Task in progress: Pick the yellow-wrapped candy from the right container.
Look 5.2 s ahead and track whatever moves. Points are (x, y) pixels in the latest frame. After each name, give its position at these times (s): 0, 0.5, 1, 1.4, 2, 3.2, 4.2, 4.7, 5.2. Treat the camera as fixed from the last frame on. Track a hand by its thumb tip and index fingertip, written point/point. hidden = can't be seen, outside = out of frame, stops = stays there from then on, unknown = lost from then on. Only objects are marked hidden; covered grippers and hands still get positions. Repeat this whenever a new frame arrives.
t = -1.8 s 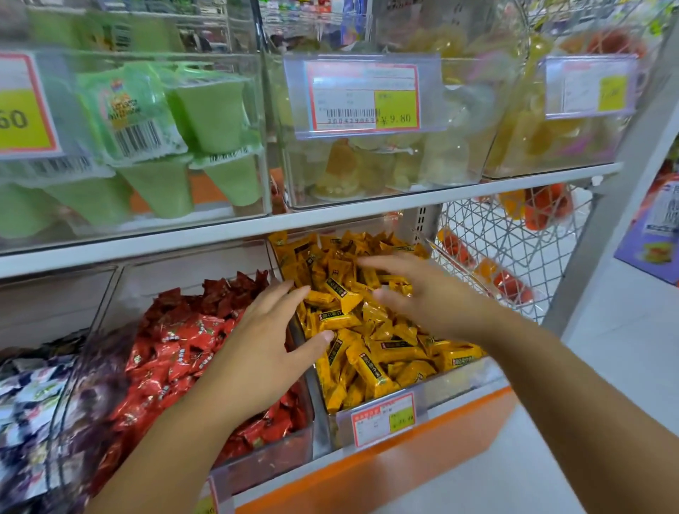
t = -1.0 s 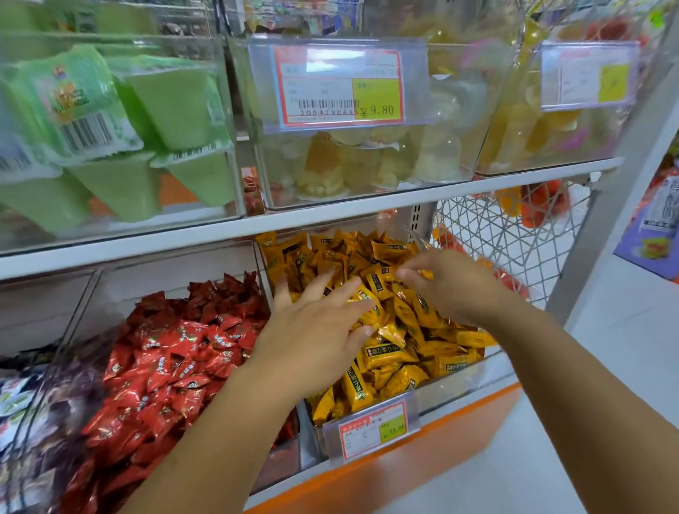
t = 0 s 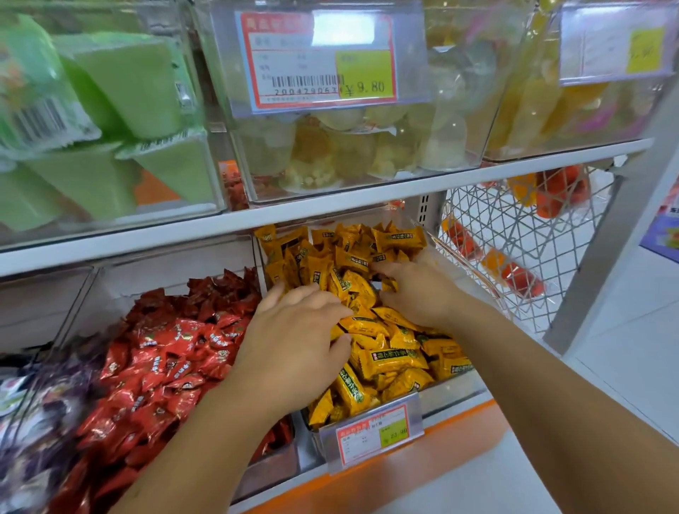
white and purple wrapped candy: hidden (380, 267) (353, 268) (344, 279) (307, 271) (302, 272) (299, 274) (305, 280) (309, 281)
white and purple wrapped candy: hidden hidden hidden hidden hidden hidden (399, 288) (414, 287) (411, 283)
pile of yellow wrapped candies: (371, 320) (376, 325) (373, 339) (373, 339) (368, 322) (365, 318) (372, 328) stops
left hand: (357, 320)/(359, 294) (373, 315)/(355, 272) (358, 295)/(341, 253) (347, 291)/(345, 274) (317, 266)/(318, 257) (322, 263)/(319, 262) (319, 260)/(317, 264) (322, 279)/(323, 274) (324, 281)/(325, 274)
right hand: (379, 290)/(368, 258) (385, 276)/(382, 252) (359, 277)/(355, 246) (359, 281)/(353, 258) (394, 302)/(409, 259) (385, 324)/(385, 267) (407, 285)/(391, 271) (414, 282)/(403, 290) (397, 290)/(396, 283)

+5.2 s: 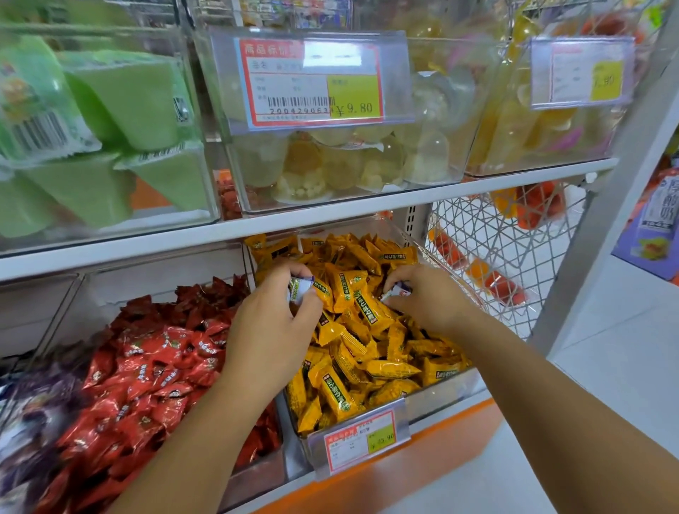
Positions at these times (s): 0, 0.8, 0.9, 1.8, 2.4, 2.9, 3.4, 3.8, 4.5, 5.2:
white and purple wrapped candy: (299, 289) (316, 310) (320, 312) (306, 291) (303, 288) stops
white and purple wrapped candy: (398, 291) (343, 296) (343, 296) (315, 286) (310, 283) stops
left hand: (313, 289)/(315, 282) (352, 304)/(342, 288) (357, 308)/(347, 282) (325, 286)/(335, 277) (321, 283)/(323, 267) (316, 280)/(318, 280) (317, 279)/(315, 273) (322, 282)/(319, 271) (319, 280)/(317, 273) (317, 279)/(313, 270)
right hand: (384, 298)/(384, 291) (350, 306)/(329, 279) (347, 310)/(335, 260) (372, 363)/(370, 299) (384, 297)/(389, 283) (319, 294)/(329, 233) (373, 401)/(390, 294) (379, 390)/(391, 305) (392, 249)/(393, 237) (449, 316)/(423, 313)

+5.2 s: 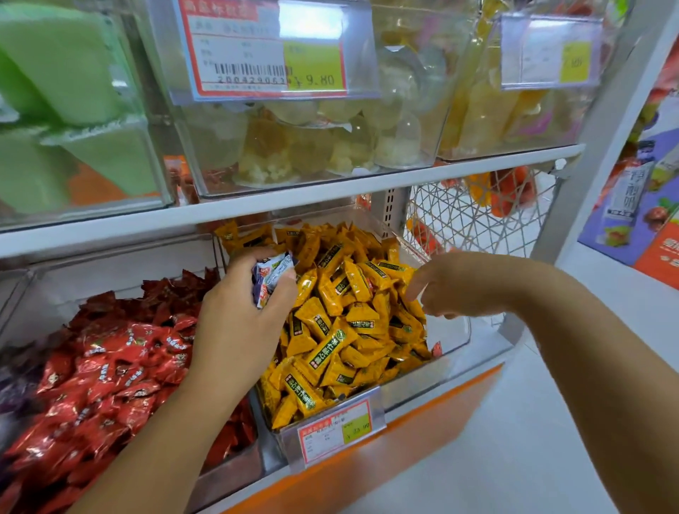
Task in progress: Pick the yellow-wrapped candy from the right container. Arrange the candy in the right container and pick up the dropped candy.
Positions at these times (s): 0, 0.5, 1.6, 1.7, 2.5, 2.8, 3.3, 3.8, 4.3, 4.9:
white and purple wrapped candy: (271, 277) (271, 280) (156, 294) (92, 301) hidden hidden hidden hidden hidden hidden
white and purple wrapped candy: (277, 273) (277, 275) (166, 286) (104, 294) hidden hidden hidden hidden hidden hidden
red wrapped candy: (436, 350) hidden (268, 273) (214, 275) hidden hidden hidden hidden hidden hidden
pile of yellow wrapped candies: (339, 318) (327, 309) stops
left hand: (288, 268)/(284, 259) (289, 272)/(284, 264) (182, 283)/(185, 299) (123, 288)/(121, 323) outside (191, 334)/(199, 302) (311, 332)/(314, 286) (412, 358)/(430, 340) (420, 336)/(424, 311) (429, 354)/(434, 326)
right hand: (425, 304)/(399, 301) (399, 341)/(395, 308) (278, 268)/(286, 270) (233, 273)/(238, 276) (195, 319)/(164, 305) (333, 285)/(311, 286) (429, 340)/(406, 330) (421, 317)/(381, 303) (432, 291)/(421, 257) (435, 289)/(423, 260)

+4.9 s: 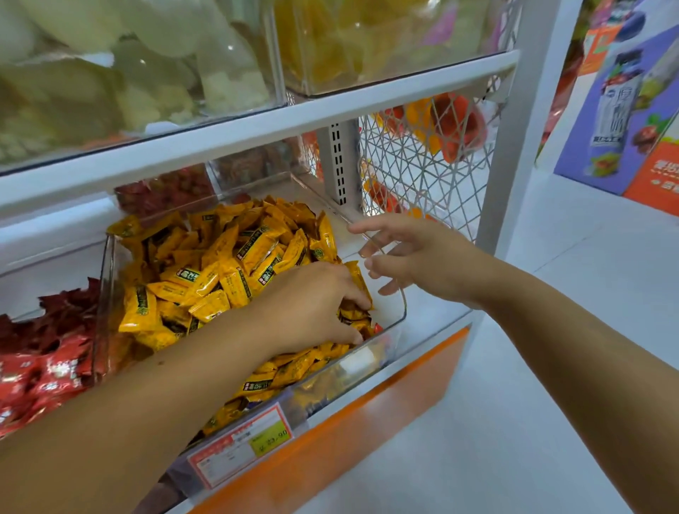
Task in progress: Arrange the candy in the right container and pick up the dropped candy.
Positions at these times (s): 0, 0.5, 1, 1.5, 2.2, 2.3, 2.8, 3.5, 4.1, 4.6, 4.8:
red wrapped candy: (376, 330) (358, 303) (338, 273) hidden hidden hidden hidden (180, 258) (73, 360) (88, 383) (95, 380)
pile of yellow wrapped candies: (233, 291) (233, 291) (233, 291) (233, 291) (233, 291) (233, 291) (233, 291) (233, 291) (207, 320) (148, 334) (148, 334)
left hand: (368, 335)/(376, 301) (386, 327)/(394, 320) (342, 261)/(332, 265) (368, 310)/(370, 281) (369, 285)/(337, 310) (368, 284)/(350, 295) (365, 280)/(354, 281) (172, 223)/(186, 238) (88, 339)/(100, 332) (116, 374)/(136, 363) (129, 366)/(141, 367)
right hand: (364, 262)/(344, 229) (364, 260)/(334, 234) (364, 261)/(334, 233) (367, 259)/(337, 232) (365, 260)/(337, 234) (365, 259)/(336, 233) (365, 258)/(338, 233) (349, 225)/(328, 222) (222, 340)/(215, 293) (258, 356)/(249, 364) (256, 394)/(256, 394)

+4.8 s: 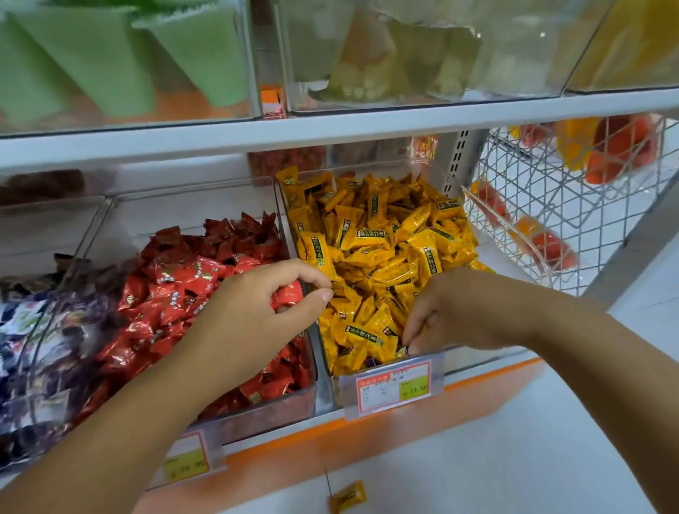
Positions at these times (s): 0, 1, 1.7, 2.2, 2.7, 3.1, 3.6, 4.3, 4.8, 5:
red wrapped candy: (286, 296) (263, 297) hidden hidden hidden hidden hidden hidden hidden hidden
white and purple wrapped candy: (403, 352) (291, 287) (179, 236) outside hidden hidden hidden hidden hidden hidden
left hand: (332, 290)/(339, 294) (316, 293)/(319, 272) (204, 232)/(209, 226) (17, 253)/(19, 237) (189, 277)/(177, 216) (333, 291)/(317, 225) (330, 297)/(318, 229) (321, 302)/(318, 275) (326, 303)/(322, 275) (328, 303)/(326, 271)
right hand: (402, 346)/(397, 347) (314, 278)/(324, 283) (297, 252)/(282, 246) (287, 256)/(270, 255) (344, 256)/(335, 247) (354, 318)/(343, 289) (395, 275)/(387, 279) (362, 306)/(362, 283) (366, 270)/(364, 254) (352, 283)/(342, 264)

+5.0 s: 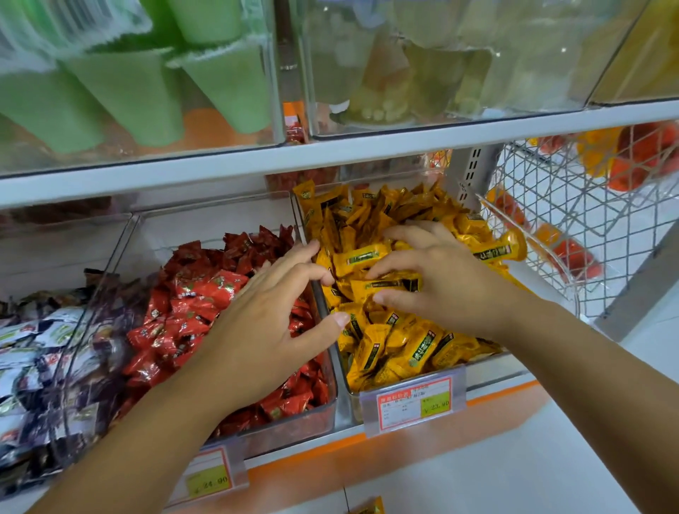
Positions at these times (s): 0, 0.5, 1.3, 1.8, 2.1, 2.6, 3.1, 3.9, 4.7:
pile of yellow wrapped candies: (403, 281) (415, 270) (406, 271) (410, 269) (410, 274) (411, 275) (410, 278) (398, 281) (423, 282)
left hand: (348, 320)/(345, 286) (349, 323)/(345, 281) (345, 322)/(342, 282) (345, 324)/(344, 280) (340, 326)/(336, 290) (340, 327)/(338, 288) (338, 326)/(338, 287) (335, 329)/(342, 272) (362, 304)/(352, 245)
right hand: (369, 297)/(359, 278) (346, 361)/(339, 328) (372, 315)/(370, 315) (351, 364)/(332, 353) (357, 338)/(330, 321) (374, 348)/(359, 351) (368, 321)/(338, 321) (377, 282)/(382, 239) (395, 302)/(407, 241)

